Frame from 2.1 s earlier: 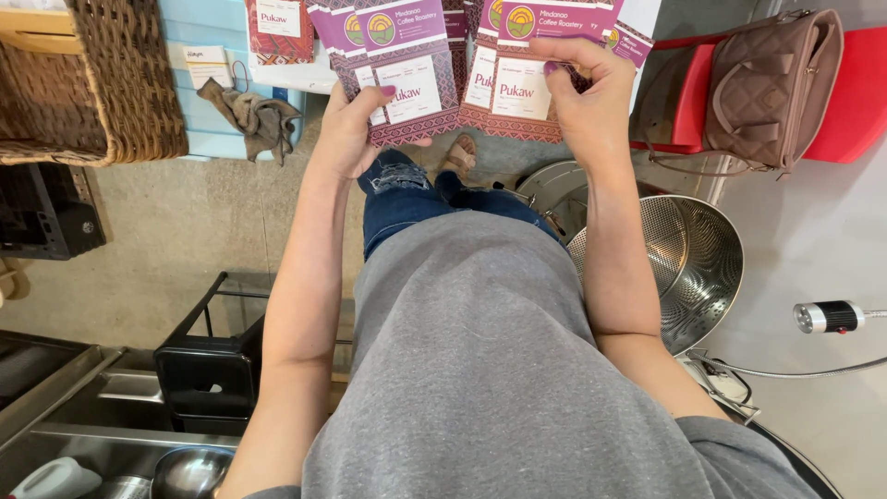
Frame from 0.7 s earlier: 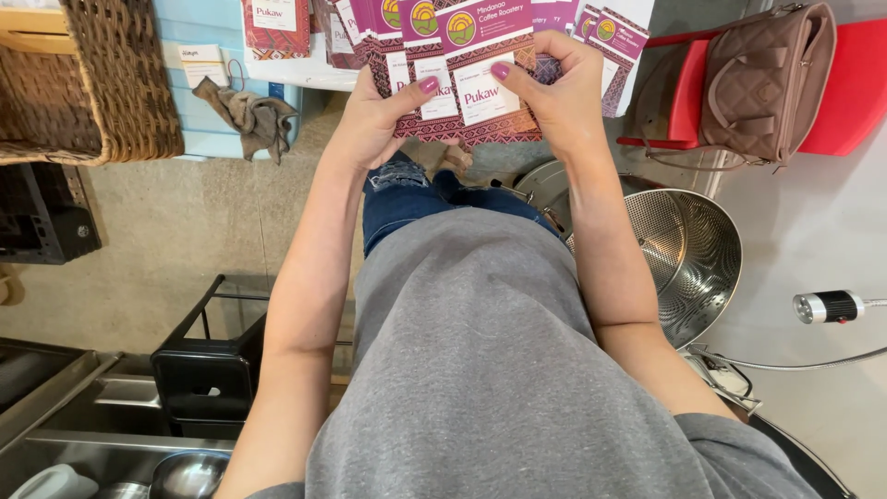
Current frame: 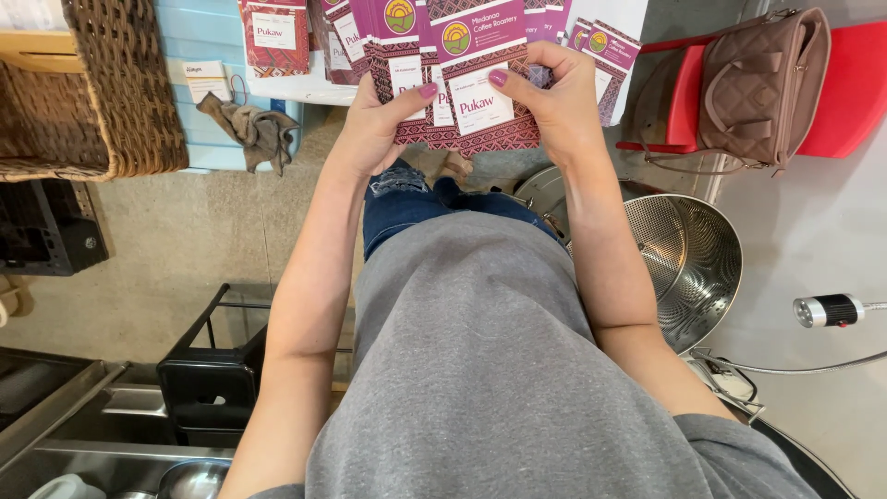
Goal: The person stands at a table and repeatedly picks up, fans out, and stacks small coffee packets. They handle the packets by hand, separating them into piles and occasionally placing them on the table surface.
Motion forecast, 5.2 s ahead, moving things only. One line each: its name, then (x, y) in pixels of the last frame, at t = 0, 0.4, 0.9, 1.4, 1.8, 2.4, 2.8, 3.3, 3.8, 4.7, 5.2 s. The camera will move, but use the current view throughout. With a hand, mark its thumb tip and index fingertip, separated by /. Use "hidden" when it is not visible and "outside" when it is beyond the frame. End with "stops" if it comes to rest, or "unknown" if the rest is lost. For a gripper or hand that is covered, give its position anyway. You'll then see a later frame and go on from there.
stack of purple Pukaw coffee packets: (405, 62) (412, 61) (408, 59) (408, 71) (420, 71) (419, 68) (425, 72) (421, 58) (423, 2) outside outside
stack of purple Pukaw coffee packets: (485, 67) (517, 61) (538, 62) (492, 74) (504, 70) (512, 72) (512, 73) (519, 64) (539, 20) outside outside
left hand: (435, 92)/(424, 57) (421, 83)/(411, 57) (401, 81)/(388, 53) (406, 100)/(418, 75) (431, 99)/(431, 66) (426, 100)/(417, 67) (427, 91)/(425, 80) (430, 90)/(438, 62) (424, 43)/(429, 6) outside outside
right hand: (489, 75)/(496, 62) (517, 69)/(524, 45) (537, 66)/outside (492, 80)/(515, 82) (500, 78)/(512, 64) (507, 82)/(516, 52) (502, 83)/(499, 62) (513, 70)/(513, 46) (537, 28)/(540, 3) outside (469, 5)/outside

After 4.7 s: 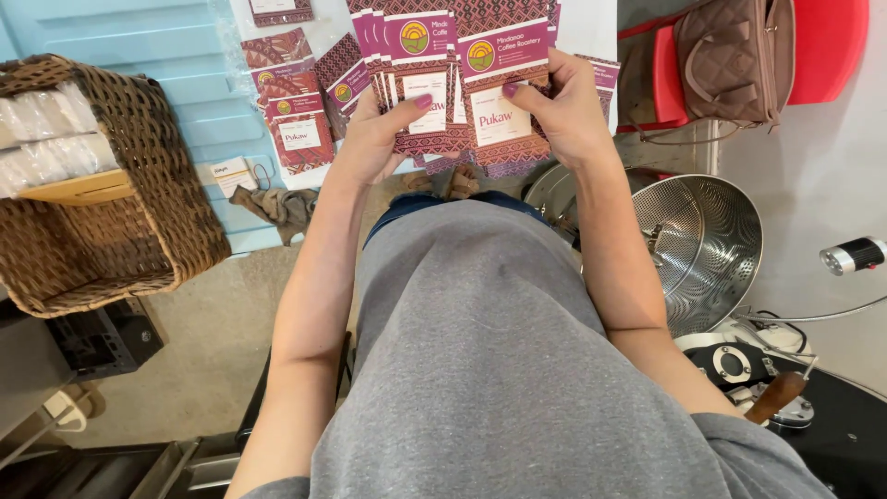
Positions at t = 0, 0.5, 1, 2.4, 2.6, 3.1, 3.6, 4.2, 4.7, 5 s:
stack of purple Pukaw coffee packets: (416, 72) (395, 80) (372, 79) (404, 95) (443, 96) (459, 91) (469, 100) (451, 95) (439, 90) (439, 86)
stack of purple Pukaw coffee packets: (506, 80) (482, 94) (480, 94) (508, 111) (511, 110) (512, 106) (527, 113) hidden hidden hidden
left hand: (431, 103)/(421, 77) (392, 99)/(388, 97) (375, 105)/(388, 81) (428, 131)/(425, 105) (458, 125)/(456, 109) (478, 117)/(474, 103) (454, 118)/(466, 105) (442, 114)/(439, 91) (411, 97)/(412, 75) (409, 96)/(418, 78)
right hand: (503, 86)/(498, 65) (480, 102)/(475, 79) (477, 99)/(478, 77) (519, 129)/(524, 111) (510, 133)/(545, 69) (512, 135)/(534, 78) (488, 107)/(496, 105) (476, 96)/(473, 76) (484, 82)/(476, 62) (491, 81)/(483, 59)

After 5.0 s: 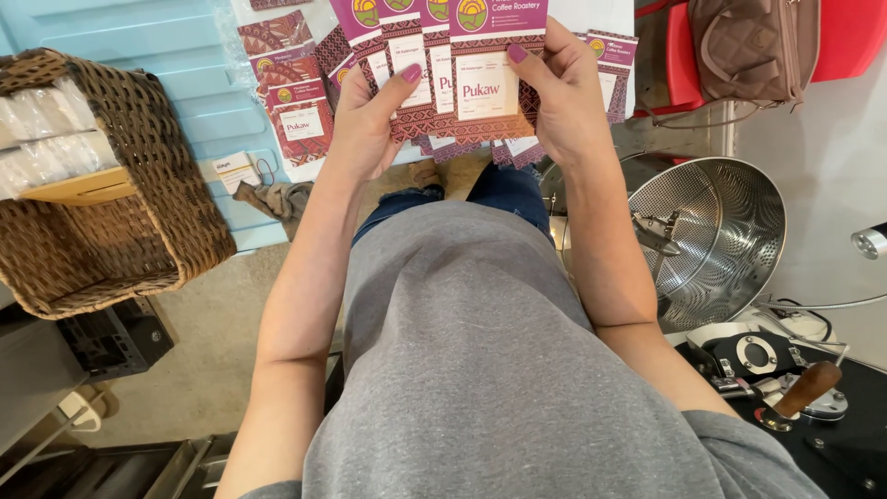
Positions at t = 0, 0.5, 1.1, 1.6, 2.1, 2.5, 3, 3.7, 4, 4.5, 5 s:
stack of purple Pukaw coffee packets: (450, 58) (447, 60) (440, 54) (434, 53) (431, 49) (426, 53) (425, 61) (429, 64) (436, 71) stops
left hand: (417, 71)/(426, 51) (430, 78)/(426, 59) (413, 67)/(414, 41) (409, 67)/(400, 52) (406, 63)/(395, 62) (424, 89)/(406, 43) (421, 85)/(413, 62) (417, 92)/(400, 64) (432, 91)/(423, 63) (429, 104)/(421, 80) (430, 103)/(420, 72)
right hand: (507, 50)/(498, 26) (511, 49)/(506, 24) (519, 44)/(514, 19) (506, 50)/(519, 24) (514, 45)/(527, 16) (505, 56)/(514, 25) (500, 75)/(512, 36) (519, 78)/(531, 45) (509, 76)/(510, 48) (513, 81)/(517, 58) (518, 79)/(521, 51)

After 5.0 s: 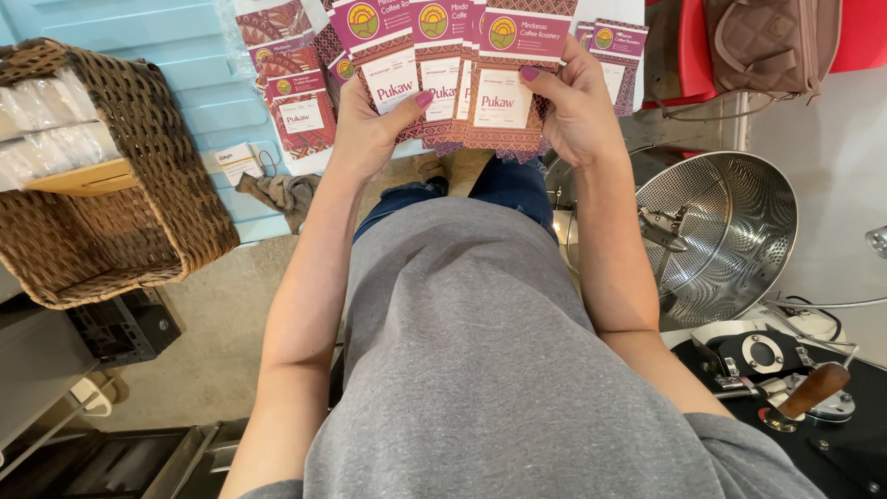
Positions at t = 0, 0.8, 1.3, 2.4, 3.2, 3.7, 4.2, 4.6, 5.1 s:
stack of purple Pukaw coffee packets: (441, 67) (444, 68) (433, 66) (406, 75) (425, 75) (401, 79) (416, 91) (412, 83) (406, 82)
left hand: (429, 96)/(419, 64) (441, 104)/(428, 63) (443, 112)/(429, 66) (413, 105)/(401, 78) (431, 116)/(421, 88) (387, 94)/(414, 87) (430, 104)/(427, 88) (379, 88)/(423, 83) (375, 88)/(421, 80)
right hand: (520, 72)/(524, 42) (526, 73)/(532, 41) (525, 79)/(525, 42) (532, 95)/(549, 80) (532, 57)/(516, 58) (502, 79)/(523, 78) (498, 98)/(505, 75) (509, 84)/(507, 57) (521, 79)/(518, 52)

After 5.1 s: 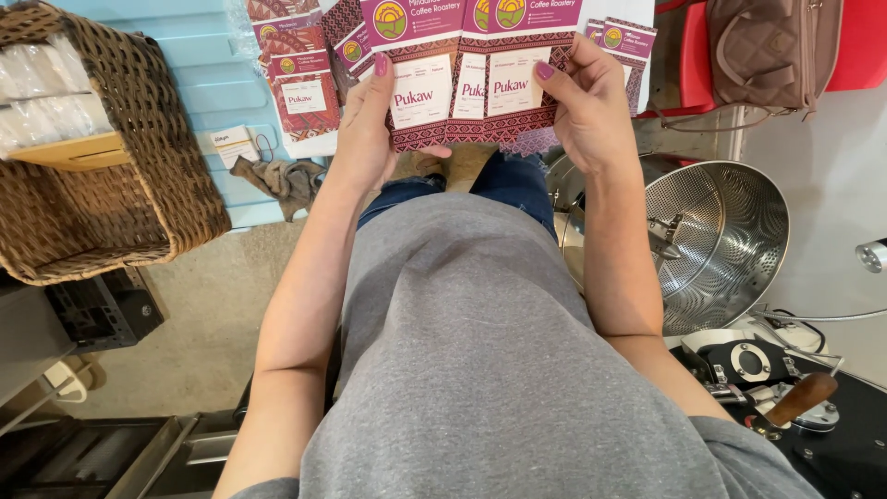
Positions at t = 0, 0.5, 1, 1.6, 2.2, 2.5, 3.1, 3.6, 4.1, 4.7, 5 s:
stack of purple Pukaw coffee packets: (419, 62) (424, 64) (463, 66) (440, 69) stops
stack of purple Pukaw coffee packets: (533, 74) (533, 74) (533, 74) (539, 78) (529, 71) (530, 71) (552, 58) (546, 44) (477, 74) (488, 82) (488, 82)
small bunch of purple Pukaw coffee packets: (349, 44) (349, 44) (349, 44) (349, 44) (349, 44) (349, 44) (349, 44) (349, 44) (349, 44) (337, 106) (302, 104)
single purple Pukaw coffee packet: hidden hidden hidden hidden hidden hidden hidden hidden hidden (373, 62) (379, 11)
left hand: (386, 66)/(432, 63) (397, 66)/(436, 62) (461, 90)/(469, 69) (493, 106)/(481, 79) (478, 73)/(476, 87) (480, 70)/(475, 83) (503, 100)/(469, 66) (494, 104)/(496, 86) (459, 125)/(465, 115) (340, 146)/(333, 131) (314, 140)/(308, 134)
right hand: (535, 67)/(532, 40) (542, 65)/(541, 41) (655, 27)/(667, 16) (556, 94)/(549, 67) (544, 85)/(531, 62) (543, 84)/(530, 61) (565, 75)/(557, 53) (558, 65)/(553, 43) (489, 96)/(482, 87) (391, 98)/(407, 63) (405, 48)/(412, 49)

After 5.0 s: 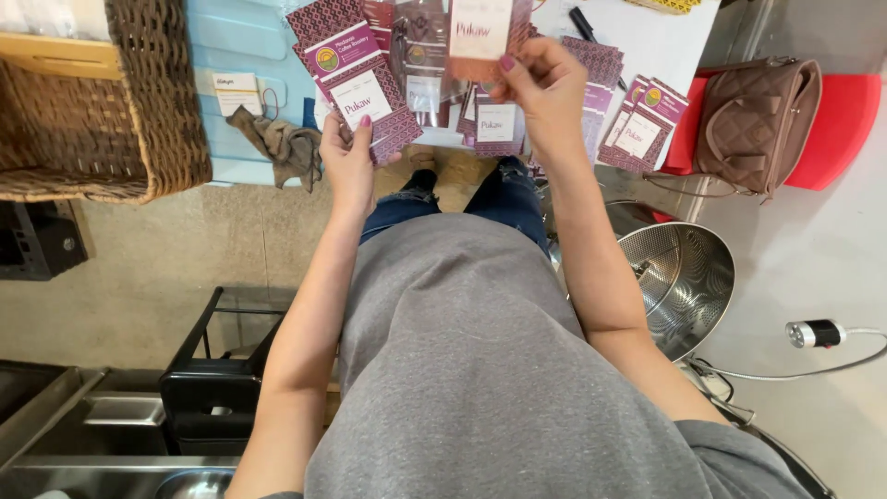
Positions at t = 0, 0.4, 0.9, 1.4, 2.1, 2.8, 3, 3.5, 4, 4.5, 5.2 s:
small bunch of purple Pukaw coffee packets: (353, 76) (380, 53) (387, 46) (389, 52) (324, 57) (346, 72) (345, 77) (323, 91) (388, 116) (456, 98) (432, 91)
single purple Pukaw coffee packet: (488, 17) (539, 8) (551, 12) (598, 32) (578, 104) stops
coffee packets in clear plastic sleeves: (423, 62) (423, 62) (423, 62) (423, 62) (423, 62) (437, 71) (435, 70) (439, 74) (427, 67) stops
left hand: (366, 118)/(359, 111) (393, 99)/(387, 88) (398, 94)/(392, 87) (401, 101)/(394, 91) (345, 104)/(334, 90) (356, 121)/(340, 88) (353, 126)/(343, 99) (335, 139)/(323, 116) (384, 165)/(384, 134) (369, 109)/(346, 70) (399, 64)/outside
right hand: (502, 59)/(510, 63) (564, 41)/(580, 49) (578, 46)/(591, 52) (608, 66)/(617, 61) (579, 143)/(598, 140) (462, 83)/(470, 81) (465, 96)/(464, 85) (465, 119)/(462, 114) (450, 104)/(462, 87) (466, 108)/(466, 90) (445, 88)/(435, 70)

